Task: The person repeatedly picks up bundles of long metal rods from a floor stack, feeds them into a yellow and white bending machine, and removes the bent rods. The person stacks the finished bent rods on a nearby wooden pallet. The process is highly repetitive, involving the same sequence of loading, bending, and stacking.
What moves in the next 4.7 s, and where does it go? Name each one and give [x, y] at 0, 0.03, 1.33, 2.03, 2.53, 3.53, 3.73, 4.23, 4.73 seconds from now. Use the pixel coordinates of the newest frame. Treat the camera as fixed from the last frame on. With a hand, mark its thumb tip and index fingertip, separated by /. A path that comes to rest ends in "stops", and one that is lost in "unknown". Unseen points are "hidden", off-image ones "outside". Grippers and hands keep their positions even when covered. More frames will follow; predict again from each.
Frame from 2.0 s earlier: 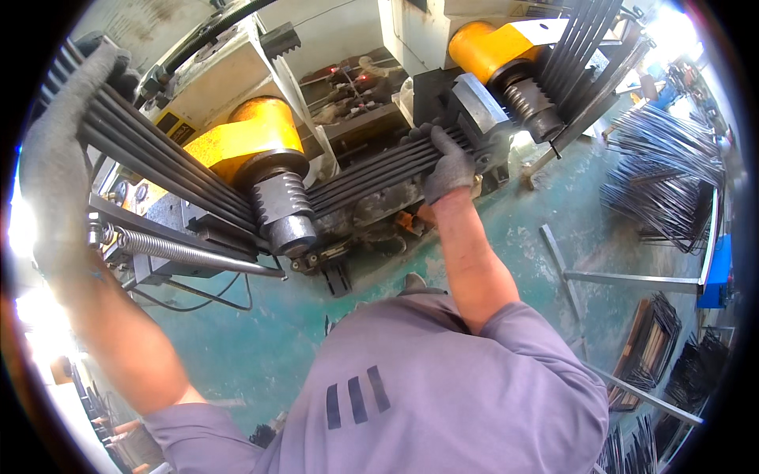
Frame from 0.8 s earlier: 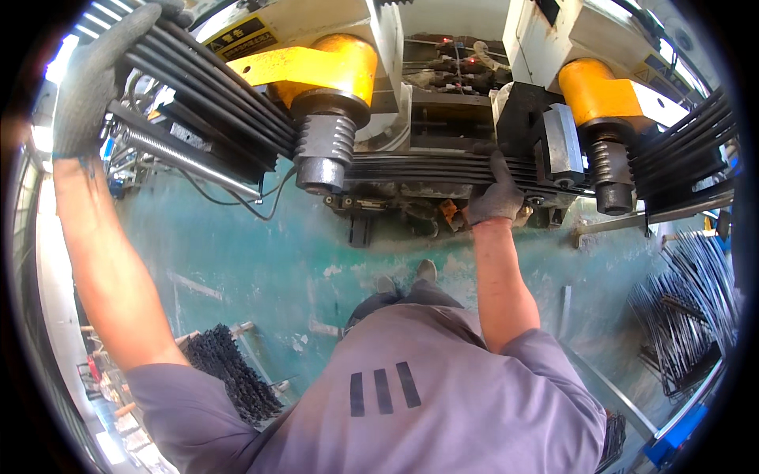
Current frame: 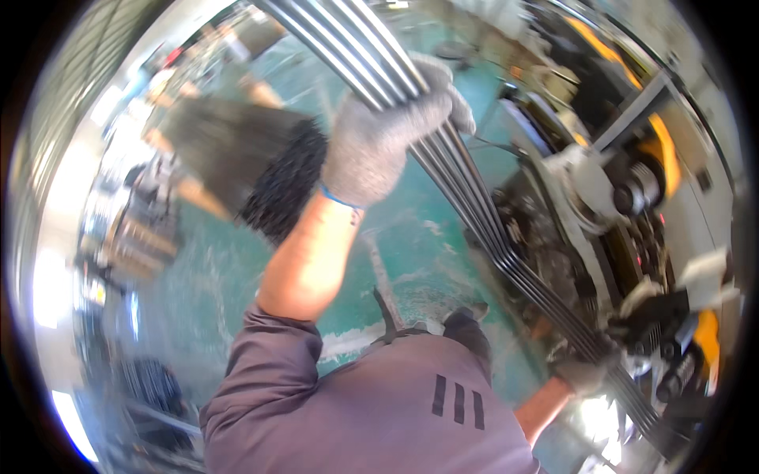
bundle of long dark metal rods: [555, 310] [548, 315] [159, 438] hidden hidden hidden hidden hidden hidden
bundle of long dark metal rods: hidden hidden hidden hidden hidden [251, 144] [269, 156] [296, 189] [420, 221]
left hand: [445, 98]/[448, 81] [405, 121]/[406, 101] [220, 460]/[216, 454] [241, 317]/[248, 314] [256, 238]/[260, 239] [259, 196]/[265, 197] [269, 172]/[277, 174] [282, 161]/[285, 161] [328, 108]/[332, 105]
right hand: [620, 350]/[614, 338] [623, 348]/[616, 337] [117, 405]/[104, 389] [295, 149]/[302, 127] [308, 139]/[314, 137] [294, 161]/[311, 163] [331, 208]/[349, 205] [425, 296]/[429, 297] [524, 339]/[524, 335]

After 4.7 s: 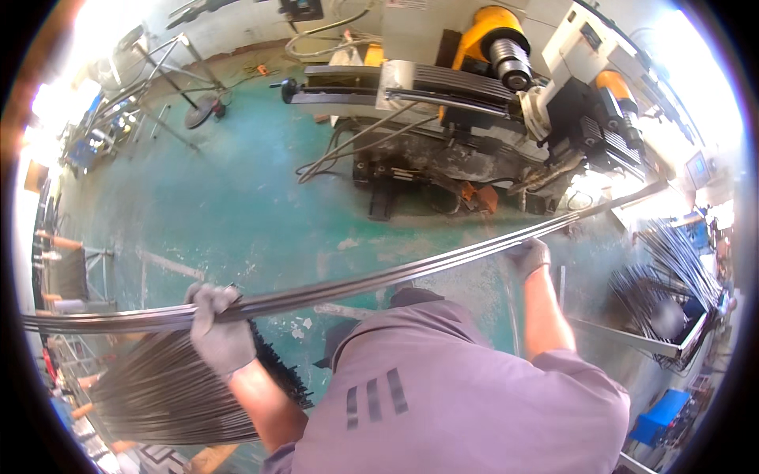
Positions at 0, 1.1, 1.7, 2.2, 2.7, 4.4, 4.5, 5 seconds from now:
bundle of long dark metal rods: [385, 277] [524, 151] [517, 140] [526, 138] [536, 153] [364, 13] outside [543, 108]
left hand: [197, 299]/[196, 290] [279, 72]/[295, 73] [345, 67]/[357, 69] [329, 76]/[340, 76] [309, 77]/[318, 77] [166, 111]/[175, 108] [156, 114]/[168, 109] [277, 148]/[288, 155]
right hand: [521, 238]/[516, 235] [565, 130]/[560, 135] [554, 112]/[551, 116] [525, 105]/[522, 114] [578, 129]/[575, 133] [496, 204]/[491, 211] [493, 188]/[486, 196] [504, 206]/[500, 213]

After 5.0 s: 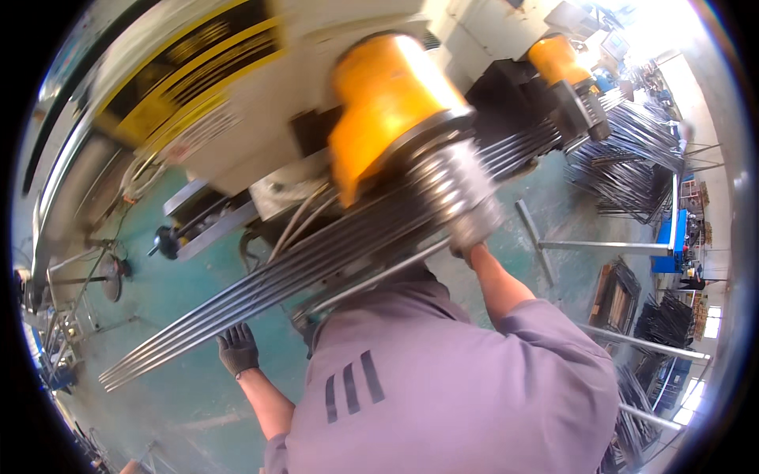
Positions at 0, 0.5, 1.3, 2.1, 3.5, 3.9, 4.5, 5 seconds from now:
bundle of long dark metal rods: [474, 172] [474, 172] [474, 172] [508, 141] [541, 154] [535, 158] [538, 160] [540, 166]
left hand: [216, 336]/[227, 324] [333, 274]/[316, 258] [235, 303]/[240, 286] [131, 280]/[139, 252] unknown
right hand: [451, 225]/[450, 232] [460, 234]/[461, 240] [510, 149]/[489, 140] [494, 103]/[485, 110] [496, 103]/[486, 108] [493, 103]/[484, 107] [501, 105]/[493, 107] [487, 119]/[482, 119]

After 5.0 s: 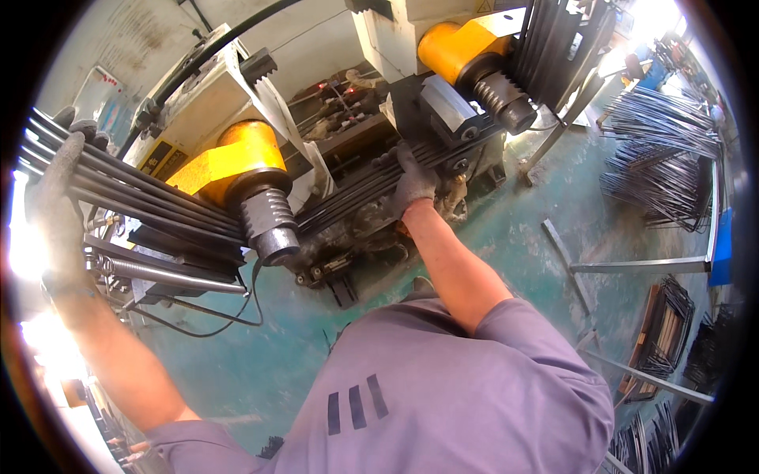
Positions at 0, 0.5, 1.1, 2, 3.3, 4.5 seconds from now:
bundle of long dark metal rods: [362, 190] [353, 194] [355, 193] [415, 347] outside hidden
left hand: [73, 141]/[82, 131] [76, 149]/[87, 141] [76, 163]/[89, 155] outside outside outside
right hand: [401, 145]/[398, 146] [404, 145]/[402, 147] [402, 152]/[398, 148] [395, 262]/[389, 258] unknown

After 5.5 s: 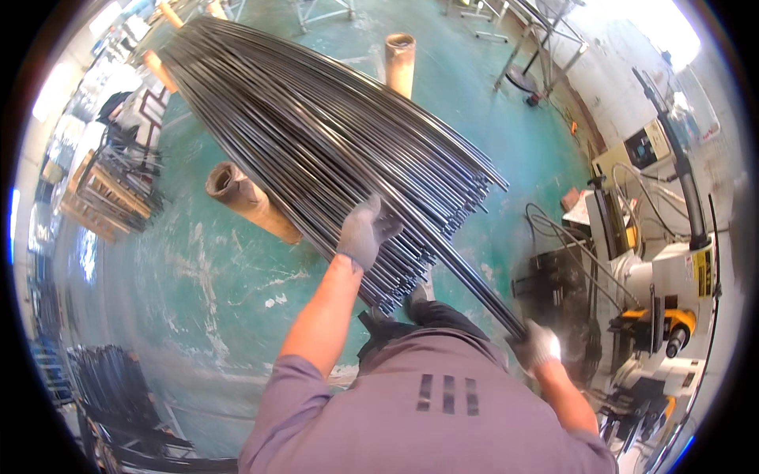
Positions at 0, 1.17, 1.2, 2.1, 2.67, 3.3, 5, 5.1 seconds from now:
bundle of long dark metal rods: [374, 187] [550, 323] [554, 323] [615, 372] [616, 370] [609, 369] [694, 254] [699, 260]
left hand: [371, 196]/[384, 201] [621, 269]/[621, 267] [627, 262]/[627, 260] [638, 191]/[639, 202] [641, 234]/[640, 242] [636, 228]/[636, 234] [550, 81]/[551, 80] [553, 71]/[553, 74]
right hand: [509, 338]/[522, 333] [593, 374]/[591, 372] [596, 378]/[595, 376] [638, 385]/[635, 382] [643, 365]/[637, 365] [640, 373]/[635, 375] [565, 384]/[561, 382] [574, 376]/[567, 376]

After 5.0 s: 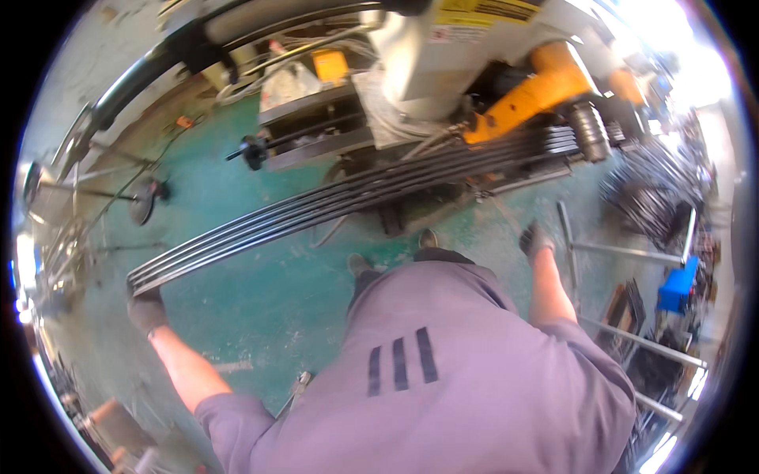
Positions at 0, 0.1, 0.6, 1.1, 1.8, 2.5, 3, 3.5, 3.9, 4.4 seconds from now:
bundle of long dark metal rods: [504, 152] [544, 148] [583, 141] [583, 141] [583, 141] [590, 134] [624, 144] stops
left hand: [146, 284]/[142, 274] [133, 289]/[134, 275] [296, 252]/[301, 243] [393, 204]/[389, 198] [398, 206]/[391, 195] [391, 153]/[368, 144] unknown
right hand: [533, 221]/[528, 225] [529, 217]/[525, 223] [527, 212]/[526, 217] [540, 213]/[538, 221] [596, 143]/[585, 137] [596, 114]/[592, 110] stops

